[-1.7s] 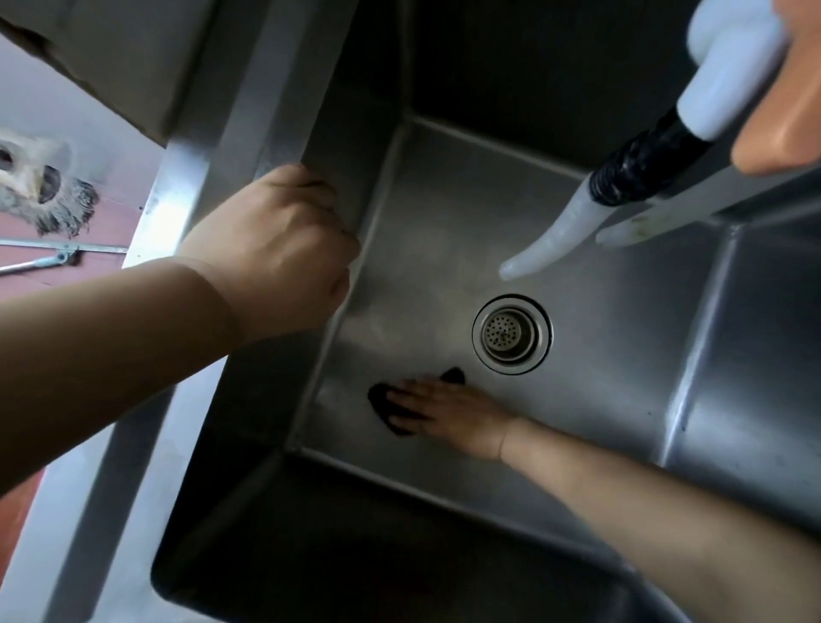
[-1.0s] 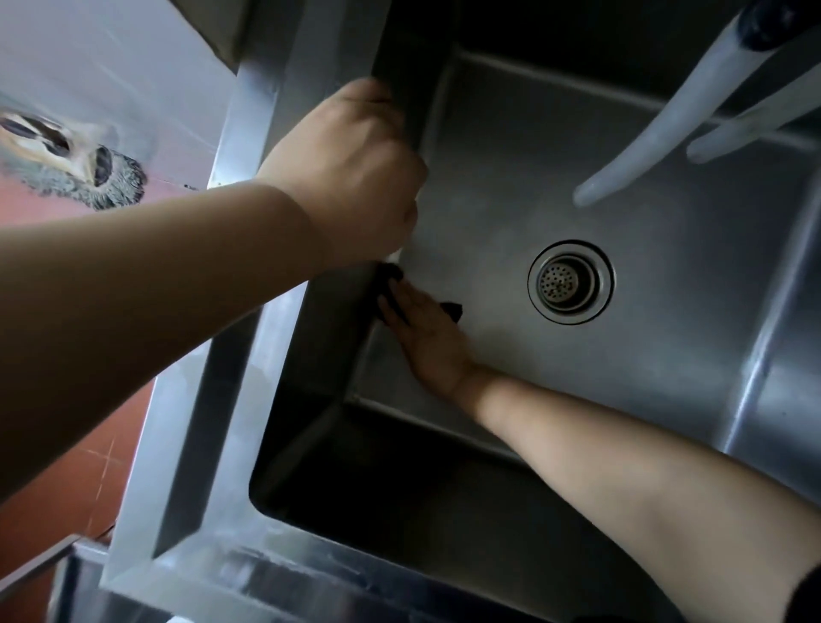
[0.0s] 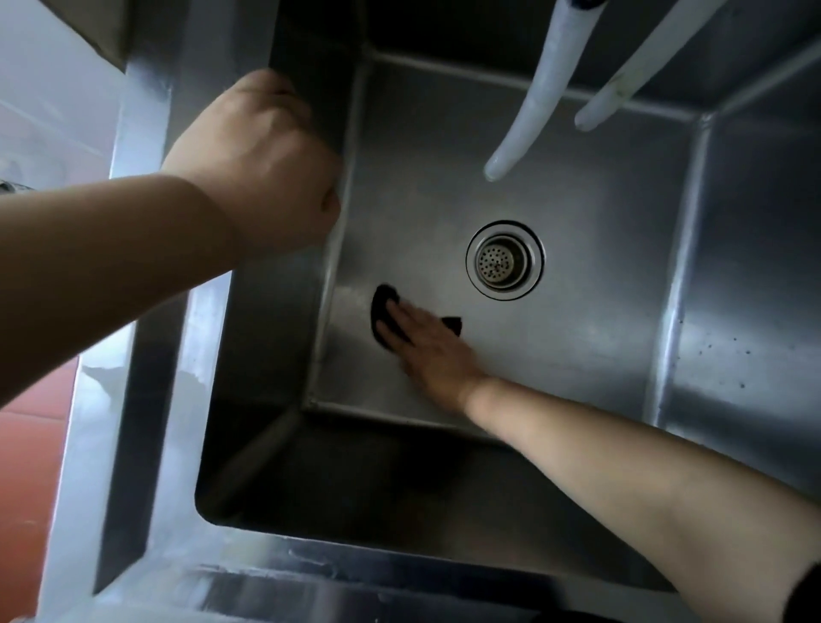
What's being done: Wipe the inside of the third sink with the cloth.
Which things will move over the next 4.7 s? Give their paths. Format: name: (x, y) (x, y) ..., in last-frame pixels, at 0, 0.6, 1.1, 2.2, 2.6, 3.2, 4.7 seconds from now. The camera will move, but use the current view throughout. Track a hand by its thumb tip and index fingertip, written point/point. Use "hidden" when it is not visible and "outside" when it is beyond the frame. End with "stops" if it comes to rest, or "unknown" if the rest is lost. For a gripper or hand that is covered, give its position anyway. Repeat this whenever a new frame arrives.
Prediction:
dark brown cloth: (403, 321) (571, 310) (539, 358) (531, 327) (397, 334) (503, 392) (569, 356)
left hand: (321, 167)/(293, 182) (324, 168)/(290, 180) (327, 183)/(285, 193) (393, 255)/(384, 249) (321, 262)/(297, 270) (321, 266)/(282, 281) (438, 328)/(451, 303)
right hand: (410, 360)/(381, 325) (552, 343)/(573, 291) (556, 360)/(565, 326) (512, 369)/(517, 314) (389, 373)/(360, 336) (519, 432)/(480, 421) (547, 396)/(547, 345)

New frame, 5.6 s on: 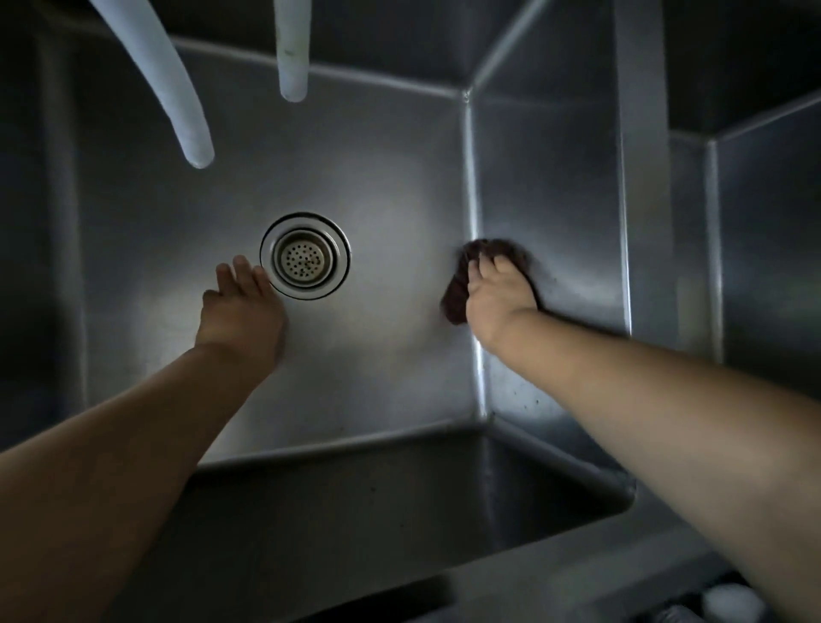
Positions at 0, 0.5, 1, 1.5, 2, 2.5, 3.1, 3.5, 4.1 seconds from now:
dark brown cloth: (480, 277) (503, 380) (520, 281) (408, 442) (365, 497) (296, 552) (418, 411) (300, 415) (362, 372)
left hand: (265, 340)/(251, 264) (262, 335)/(248, 262) (266, 349)/(251, 262) (270, 367)/(252, 265) (269, 370)/(252, 267) (267, 373)/(251, 267) (271, 365)/(253, 264) stops
right hand: (473, 305)/(469, 276) (494, 410)/(488, 393) (541, 345)/(526, 328) (436, 441)/(396, 428) (417, 500)/(356, 509) (368, 537)/(286, 547) (434, 434)/(428, 426) (327, 426)/(295, 415) (394, 383)/(356, 371)

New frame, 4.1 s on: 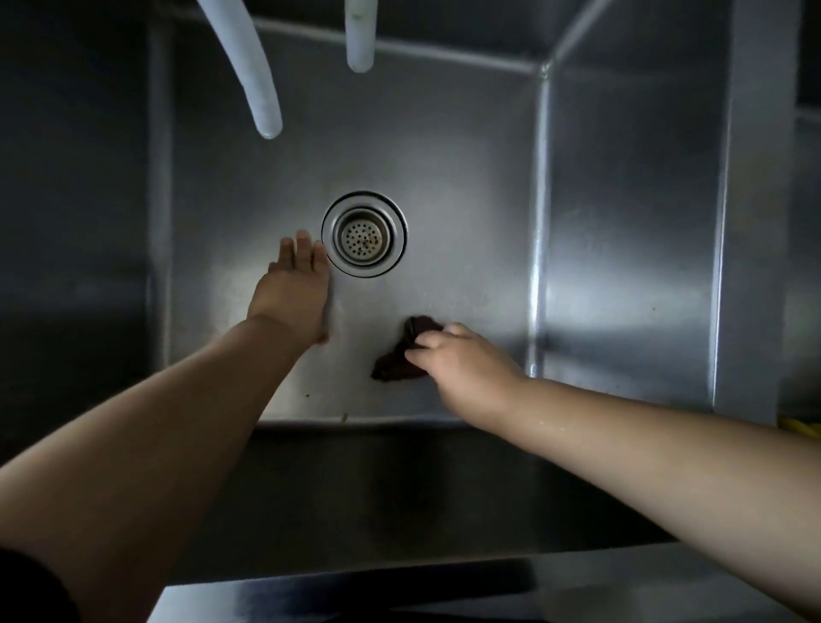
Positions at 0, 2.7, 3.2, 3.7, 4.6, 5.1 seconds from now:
dark brown cloth: (407, 352) hidden outside outside (355, 196) (351, 231)
left hand: (327, 335)/(315, 237) (311, 295)/(329, 228) (309, 304)/(327, 232) (305, 278)/(313, 226) (318, 280)/(334, 239) (318, 285)/(342, 243)

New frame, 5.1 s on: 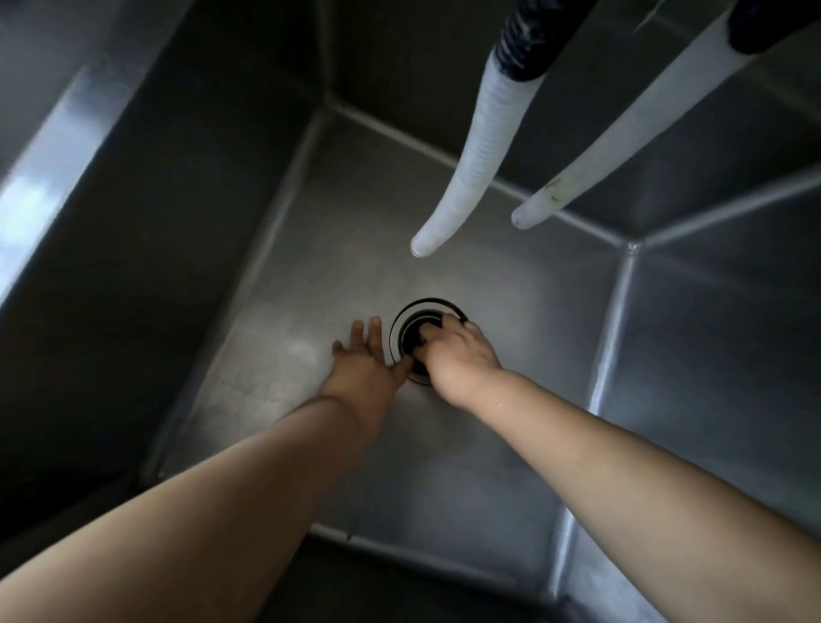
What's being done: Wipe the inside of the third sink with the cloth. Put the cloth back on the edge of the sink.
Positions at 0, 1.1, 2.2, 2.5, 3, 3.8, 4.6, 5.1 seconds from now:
dark brown cloth: (426, 339) (467, 351) (340, 469) (417, 511) (528, 423) (357, 549) outside hidden
left hand: (377, 381)/(410, 346) (364, 408)/(412, 342) (293, 381)/(313, 338) (274, 420)/(300, 378) (324, 438)/(343, 405) (272, 420)/(300, 393) (130, 614)/(289, 487) unknown
right hand: (422, 349)/(418, 338) (487, 347)/(464, 339) (337, 490)/(299, 479) (402, 554)/(391, 550) (547, 419)/(531, 403) (384, 548)/(341, 521) outside unknown

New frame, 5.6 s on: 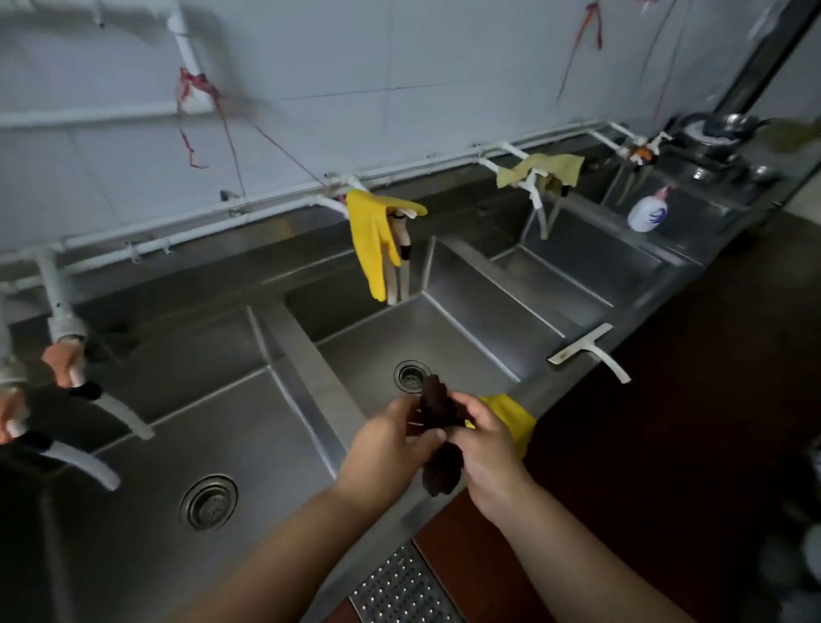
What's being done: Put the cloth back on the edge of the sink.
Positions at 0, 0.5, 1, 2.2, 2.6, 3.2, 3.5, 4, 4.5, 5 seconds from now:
dark brown cloth: (439, 434) (657, 384) (737, 342) (817, 246) (788, 218) (776, 186) (771, 190) (742, 194) (716, 206) (719, 203)
left hand: (440, 431)/(427, 402) (681, 368)/(655, 356) (750, 326)/(762, 315) outside (799, 200)/(795, 195) (770, 191)/(768, 188) (762, 186)/(761, 186) (733, 185)/(736, 184) (711, 197)/(701, 197) (719, 194)/(714, 192)
right hand: (440, 434)/(436, 397) (679, 393)/(681, 348) (751, 343)/(752, 320) outside (802, 199)/(802, 200) (794, 165)/(793, 164) (791, 173)/(789, 171) (753, 177)/(750, 176) (725, 188)/(718, 188) (724, 189)/(723, 186)

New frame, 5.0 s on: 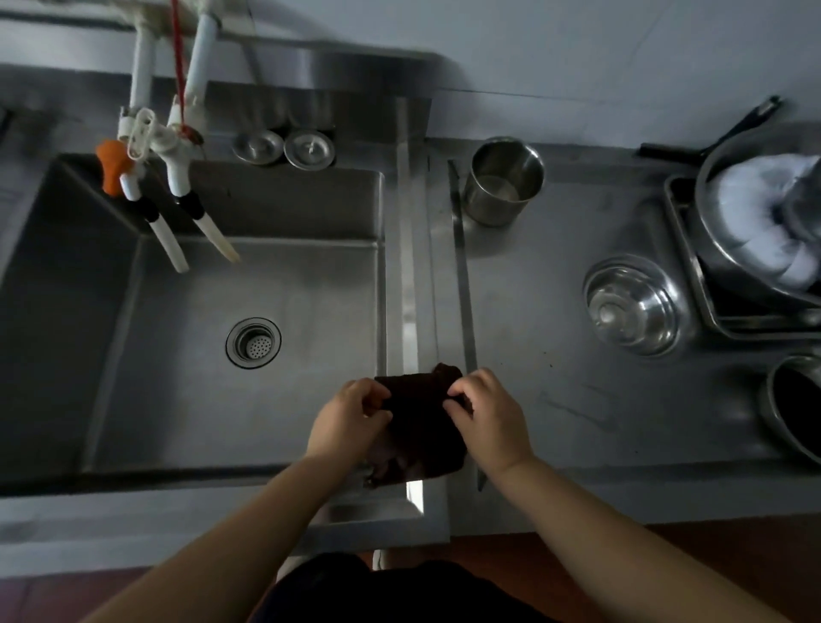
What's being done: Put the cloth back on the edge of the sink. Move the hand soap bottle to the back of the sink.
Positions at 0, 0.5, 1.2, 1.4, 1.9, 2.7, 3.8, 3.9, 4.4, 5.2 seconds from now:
dark brown cloth: (416, 425) (406, 421) (416, 396) stops
white hand soap bottle with pink pump: outside outside outside outside outside outside (329, 131) (332, 114) (337, 101) (237, 88)
left hand: (386, 412)/(387, 395) (344, 424)/(350, 411) (153, 509)/(163, 489) outside outside outside (148, 239)/(166, 226) (165, 234)/(181, 222) (194, 233)/(206, 223) (1, 313)/(35, 293)
right hand: (443, 404)/(450, 396) (402, 459)/(400, 455) (317, 427)/(305, 430) (131, 469)/(127, 470) outside outside (331, 103)/(328, 99) (336, 93)/(333, 90) (345, 69)/(341, 55) (240, 267)/(229, 255)

